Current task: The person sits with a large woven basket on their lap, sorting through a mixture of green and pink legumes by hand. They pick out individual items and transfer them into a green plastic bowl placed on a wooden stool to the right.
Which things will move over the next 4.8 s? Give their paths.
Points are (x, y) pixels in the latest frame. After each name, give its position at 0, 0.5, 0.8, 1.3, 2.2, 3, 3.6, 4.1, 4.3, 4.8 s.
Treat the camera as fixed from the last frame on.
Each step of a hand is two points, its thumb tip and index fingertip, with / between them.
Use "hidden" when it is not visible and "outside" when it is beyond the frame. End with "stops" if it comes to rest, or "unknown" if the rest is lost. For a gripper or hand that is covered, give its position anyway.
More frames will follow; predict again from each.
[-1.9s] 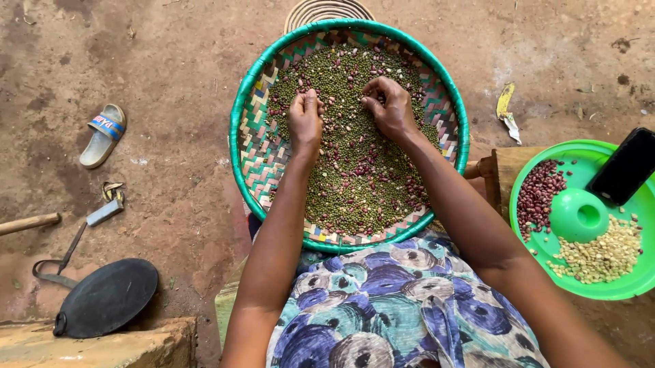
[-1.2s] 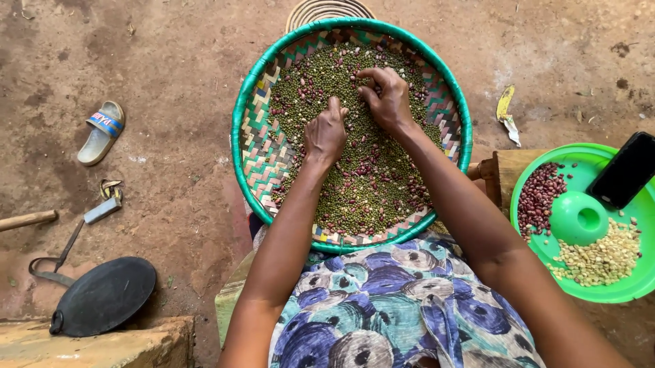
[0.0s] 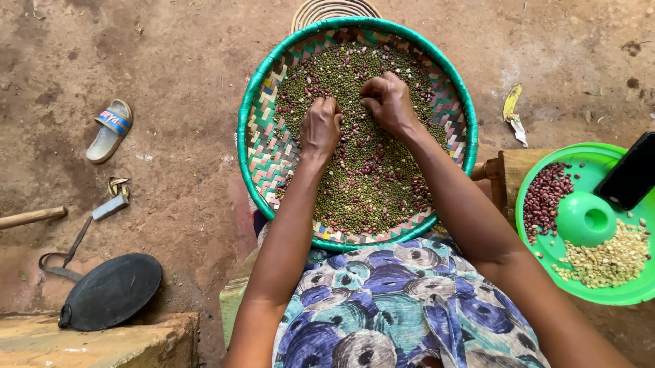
left hand: (340, 116)/(335, 114) (298, 93)/(304, 94) (302, 95)/(295, 85) (322, 89)/(319, 95) (313, 85)/(321, 100) (305, 91)/(320, 93) (314, 98)/(315, 96) (321, 104)/(321, 107) (313, 95)/(319, 100) (320, 91)/(316, 100)
right hand: (360, 102)/(362, 92) (355, 83)/(353, 80) (313, 98)/(308, 84) (358, 88)/(349, 86) (346, 96)/(349, 91) (346, 104)/(341, 96) (335, 108)/(331, 98) (346, 101)/(340, 97) (334, 114)/(335, 109) (334, 117)/(337, 112)

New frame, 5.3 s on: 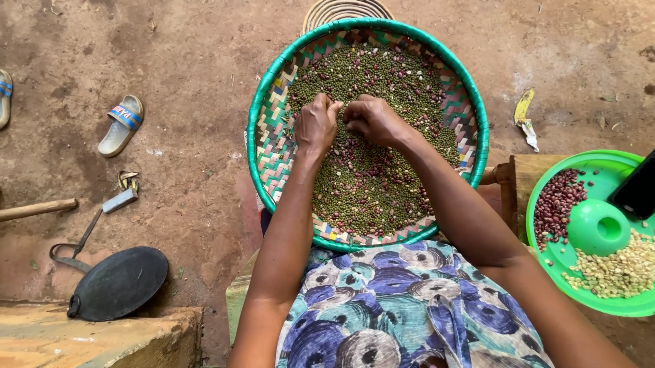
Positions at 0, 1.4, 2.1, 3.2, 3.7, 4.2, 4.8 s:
left hand: (342, 102)/(330, 110) (341, 117)/(337, 117) (353, 151)/(348, 143) (343, 136)/(343, 131) (351, 148)/(349, 145) (353, 125)/(345, 124) (364, 141)/(358, 142)
right hand: (347, 128)/(348, 123) (356, 110)/(360, 108) (363, 115)/(364, 103) (364, 135)/(365, 131) (361, 124)/(361, 119) (366, 124)/(366, 117) (380, 176)/(379, 161)

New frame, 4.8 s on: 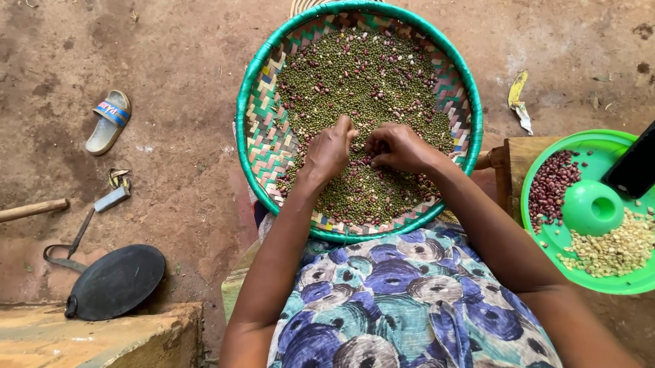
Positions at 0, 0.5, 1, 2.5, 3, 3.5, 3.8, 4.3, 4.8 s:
handful of reddish-pink beans: hidden hidden hidden hidden (358, 136) (350, 135) (336, 143) (322, 136) (327, 136)
left hand: (355, 133)/(349, 135) (363, 140)/(364, 161) (373, 163)/(369, 159) (370, 135)/(357, 144) (356, 127)/(368, 128) (332, 99)/(358, 113) (318, 110)/(333, 117) (298, 107)/(315, 115) (306, 105)/(322, 115)
right hand: (372, 168)/(371, 153) (382, 140)/(380, 136) (382, 156)/(377, 149) (380, 142)/(378, 137) (375, 146)/(379, 143) (355, 127)/(345, 109) (374, 174)/(356, 169) (330, 163)/(315, 150) (360, 134)/(359, 103)

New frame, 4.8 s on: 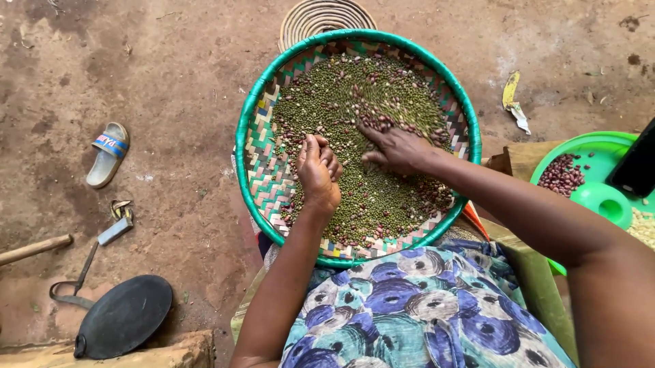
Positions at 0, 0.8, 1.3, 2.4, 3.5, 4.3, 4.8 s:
left hand: (306, 135)/(323, 143) (301, 136)/(316, 140) (318, 133)/(327, 132) (331, 124)/(334, 112) (334, 127)/(335, 119) (315, 115)/(322, 114) (336, 135)/(335, 128)
right hand: (362, 159)/(358, 127) (315, 189)/(315, 190) (365, 136)/(364, 133) (340, 124)/(335, 114) (349, 147)/(349, 132) (339, 126)/(339, 122) (354, 109)/(345, 102)

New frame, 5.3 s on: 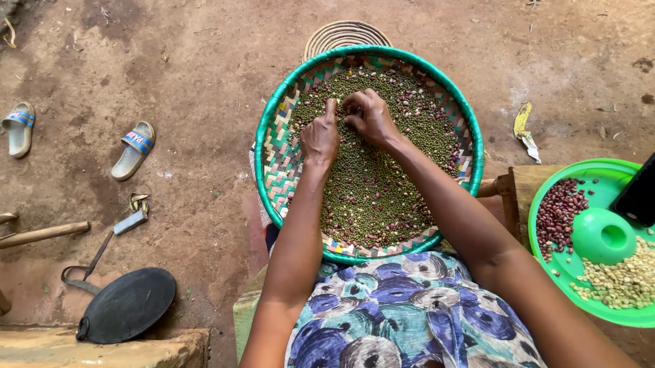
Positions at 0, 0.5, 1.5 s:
left hand: (332, 119)/(332, 105) (340, 118)/(340, 115) (336, 100)/(361, 123)
right hand: (345, 120)/(344, 106) (345, 117)/(345, 113) (359, 103)/(347, 94)

